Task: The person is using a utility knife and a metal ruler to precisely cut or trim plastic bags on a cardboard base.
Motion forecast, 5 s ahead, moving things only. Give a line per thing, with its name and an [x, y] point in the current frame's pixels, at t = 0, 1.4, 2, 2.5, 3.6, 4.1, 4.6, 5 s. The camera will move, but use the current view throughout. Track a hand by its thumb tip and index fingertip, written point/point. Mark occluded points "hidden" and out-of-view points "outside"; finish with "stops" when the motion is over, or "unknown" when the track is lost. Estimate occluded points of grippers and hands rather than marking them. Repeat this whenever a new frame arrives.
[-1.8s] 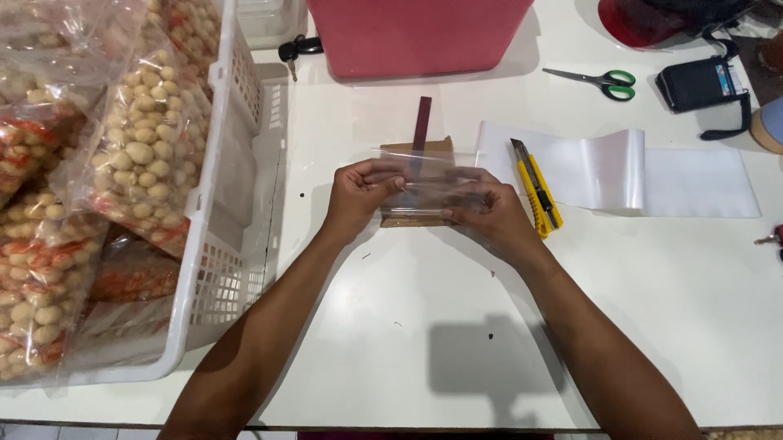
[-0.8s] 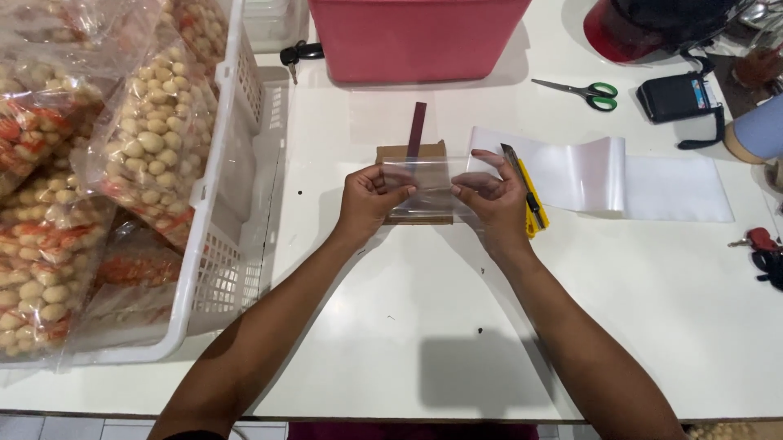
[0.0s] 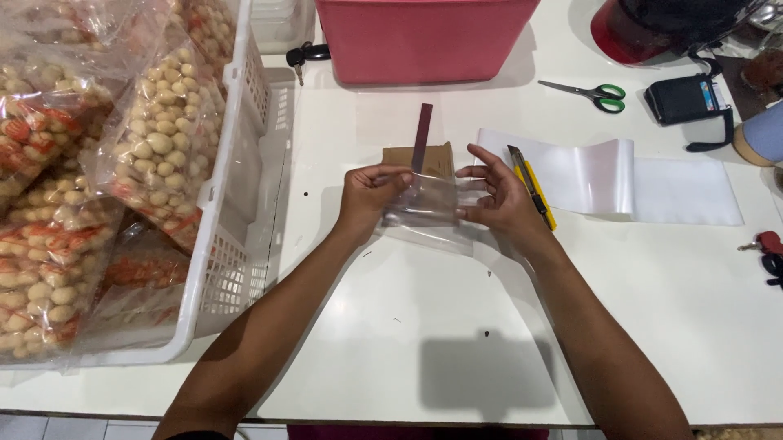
small clear plastic bag: [428, 208] [445, 189] [430, 155] [455, 185] hidden hidden hidden hidden
left hand: [413, 177]/[413, 167] [419, 182]/[418, 172] [407, 166]/[406, 160] [426, 188]/[425, 179] [404, 166]/[409, 166] [400, 161]/[408, 164] [399, 167]/[405, 168] [402, 166]/[406, 156]
right hand: [457, 213]/[469, 153] [477, 178]/[490, 162] [443, 206]/[447, 166] [478, 177]/[500, 154] unknown

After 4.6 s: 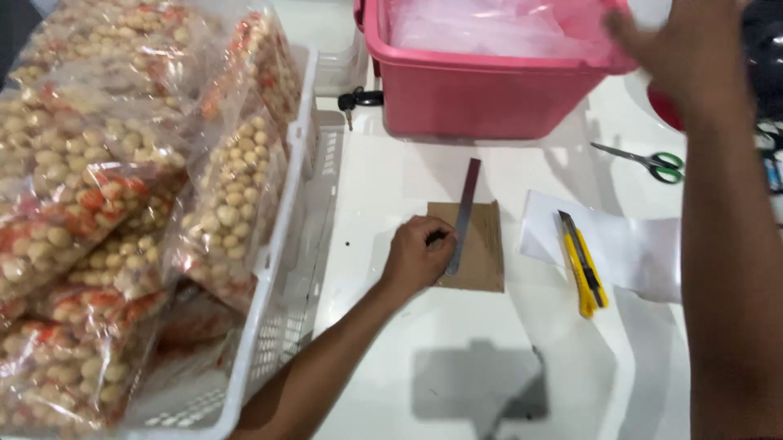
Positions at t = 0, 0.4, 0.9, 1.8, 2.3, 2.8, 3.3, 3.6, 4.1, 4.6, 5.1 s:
metal ruler: [464, 216] [464, 216] [461, 226] [452, 230] [400, 265] [370, 295] [369, 302] stops
yellow utility knife: [582, 263] [577, 257] [608, 332] [638, 362] stops
folded stack of whitish plastic bags: [655, 257] [655, 257] [655, 257] [655, 257] [655, 257] [655, 257] [659, 263] [661, 264] [676, 268] [679, 266] [667, 272]
long clear plastic bag: hidden hidden hidden hidden hidden hidden hidden hidden [567, 265] [547, 270] [545, 263]
left hand: [449, 237]/[455, 238] [453, 238]/[458, 227] [467, 261]/[458, 235] [426, 265]/[437, 256] [364, 282]/[366, 259] [315, 295]/[308, 295] [503, 314]/[512, 282] [510, 315]/[507, 283] [479, 298]/[471, 278] [451, 291]/[451, 277] [483, 291]/[465, 243]
right hand: [614, 39]/outside [573, 277]/[586, 227] [612, 367]/[607, 319] [499, 280]/[506, 272] [505, 279]/[511, 276] [522, 266]/[534, 242] [521, 265]/[531, 245] [526, 270]/[515, 250] [553, 276]/[539, 251] [573, 285]/[553, 247] [512, 274]/[521, 244]

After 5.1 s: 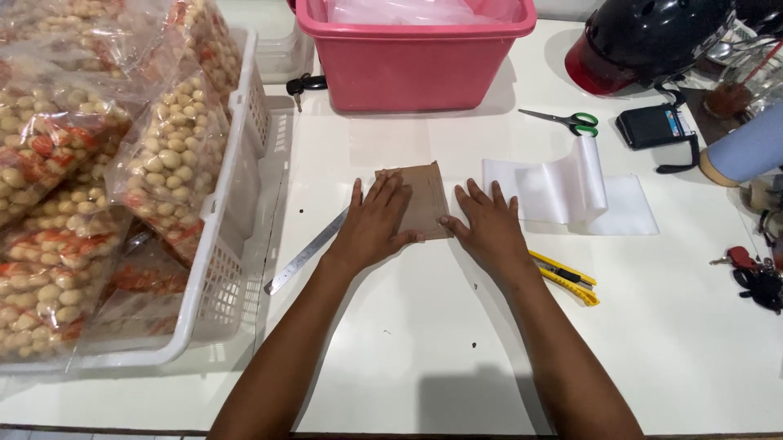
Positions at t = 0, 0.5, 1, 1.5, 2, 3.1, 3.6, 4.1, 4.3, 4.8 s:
metal ruler: [316, 244] [316, 244] [321, 238] [316, 236] [314, 239] [314, 247] [310, 252] [368, 224] [406, 240] [443, 247]
folded stack of whitish plastic bags: [571, 192] [543, 191] stops
left hand: [423, 232]/[407, 193] [419, 244]/[398, 181] [346, 235]/[340, 195] [325, 220]/[324, 205] [331, 225]/[317, 202] [352, 199]/[348, 195] [348, 202]/[346, 201] [333, 147]/[327, 147] [369, 171]/[365, 160] [399, 194]/[395, 178]
right hand: [450, 216]/[458, 191] [441, 223]/[451, 196] [433, 228]/[442, 198] [422, 224]/[435, 194] [421, 225]/[435, 194] [419, 223]/[433, 192] [419, 222]/[433, 192] [427, 211]/[435, 191] [438, 212]/[438, 196] [453, 210]/[439, 215]

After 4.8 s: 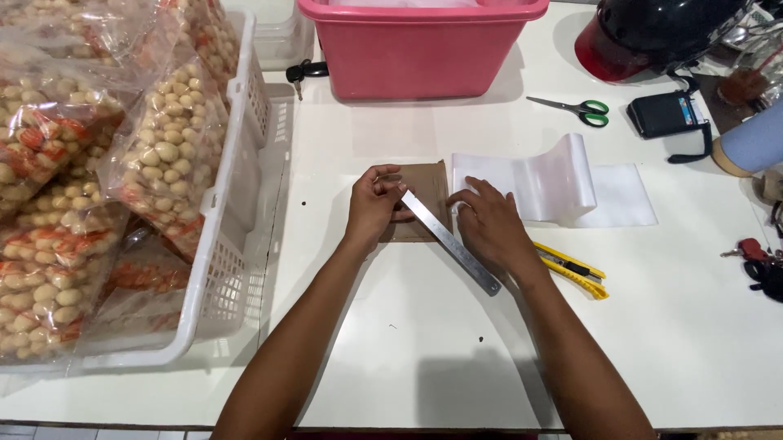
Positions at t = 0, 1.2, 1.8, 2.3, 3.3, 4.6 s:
metal ruler: [450, 242] [498, 205] [461, 206] [483, 203] [444, 217] [441, 217]
left hand: [404, 187]/[400, 170] [434, 222]/[431, 192] [432, 219]/[434, 192] [432, 219]/[435, 193] [433, 209]/[431, 186] [439, 219]/[436, 185]
right hand: [461, 203]/[445, 209] [497, 196]/[500, 199] [453, 206]/[470, 164] [476, 200]/[480, 170] [445, 216]/[441, 201] [570, 288]/[578, 276]

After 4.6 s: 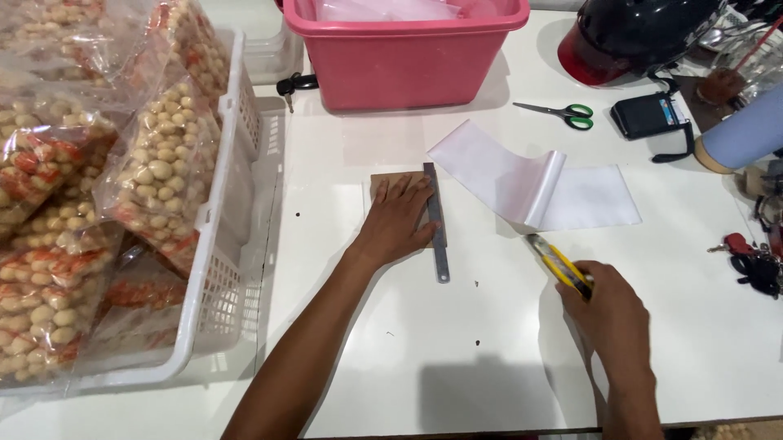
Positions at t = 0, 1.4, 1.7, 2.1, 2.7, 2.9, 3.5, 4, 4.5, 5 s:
yellow utility knife: [566, 271] [472, 198] [490, 202] [559, 196] [573, 179] [511, 189] [487, 201] [485, 202] [488, 202] [471, 202]
folded stack of whitish plastic bags: [532, 188] [532, 188] [538, 187] [589, 174] [687, 202] stops
left hand: [435, 225]/[431, 192] [440, 226]/[435, 192] [440, 226]/[433, 189] [439, 226]/[434, 188] [440, 227]/[434, 188] [441, 226]/[433, 189] [440, 225]/[432, 189] [441, 228]/[436, 191] [440, 226]/[433, 189] [447, 237]/[432, 190]
right hand: [566, 288]/[573, 275] [468, 212]/[475, 200] [481, 211]/[498, 196] [548, 202]/[569, 197] [560, 189]/[582, 177] [512, 205]/[513, 188] [480, 217]/[469, 203] [478, 218]/[468, 201] [483, 218]/[471, 200] [466, 208]/[469, 177]

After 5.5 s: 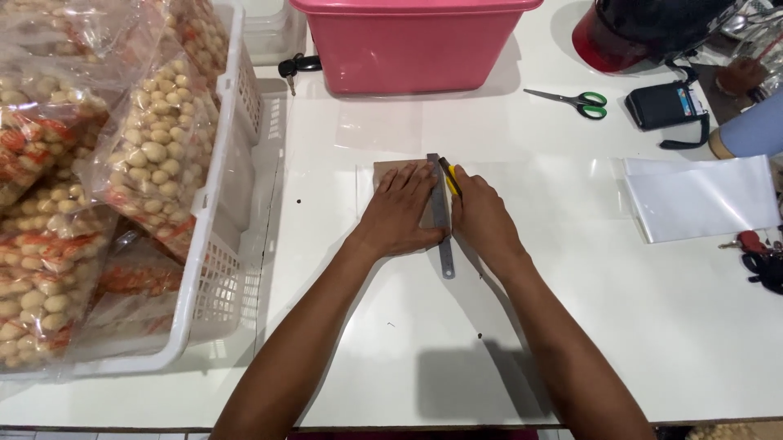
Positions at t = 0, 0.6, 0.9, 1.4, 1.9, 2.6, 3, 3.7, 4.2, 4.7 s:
yellow utility knife: [461, 193] [465, 188] [460, 194] [486, 269] [462, 190] [484, 263] [464, 195] [459, 191] [459, 191] [473, 225]
left hand: [446, 231]/[435, 179] [448, 243]/[435, 181] stops
right hand: [458, 197]/[459, 170] [459, 189]/[458, 192] [456, 192]/[457, 190] [484, 269]/[475, 257] [464, 193]/[457, 168] [484, 264]/[467, 237] [465, 199]/[460, 175] [460, 192]/[455, 168] [461, 192]/[456, 169] [469, 217]/[457, 207]

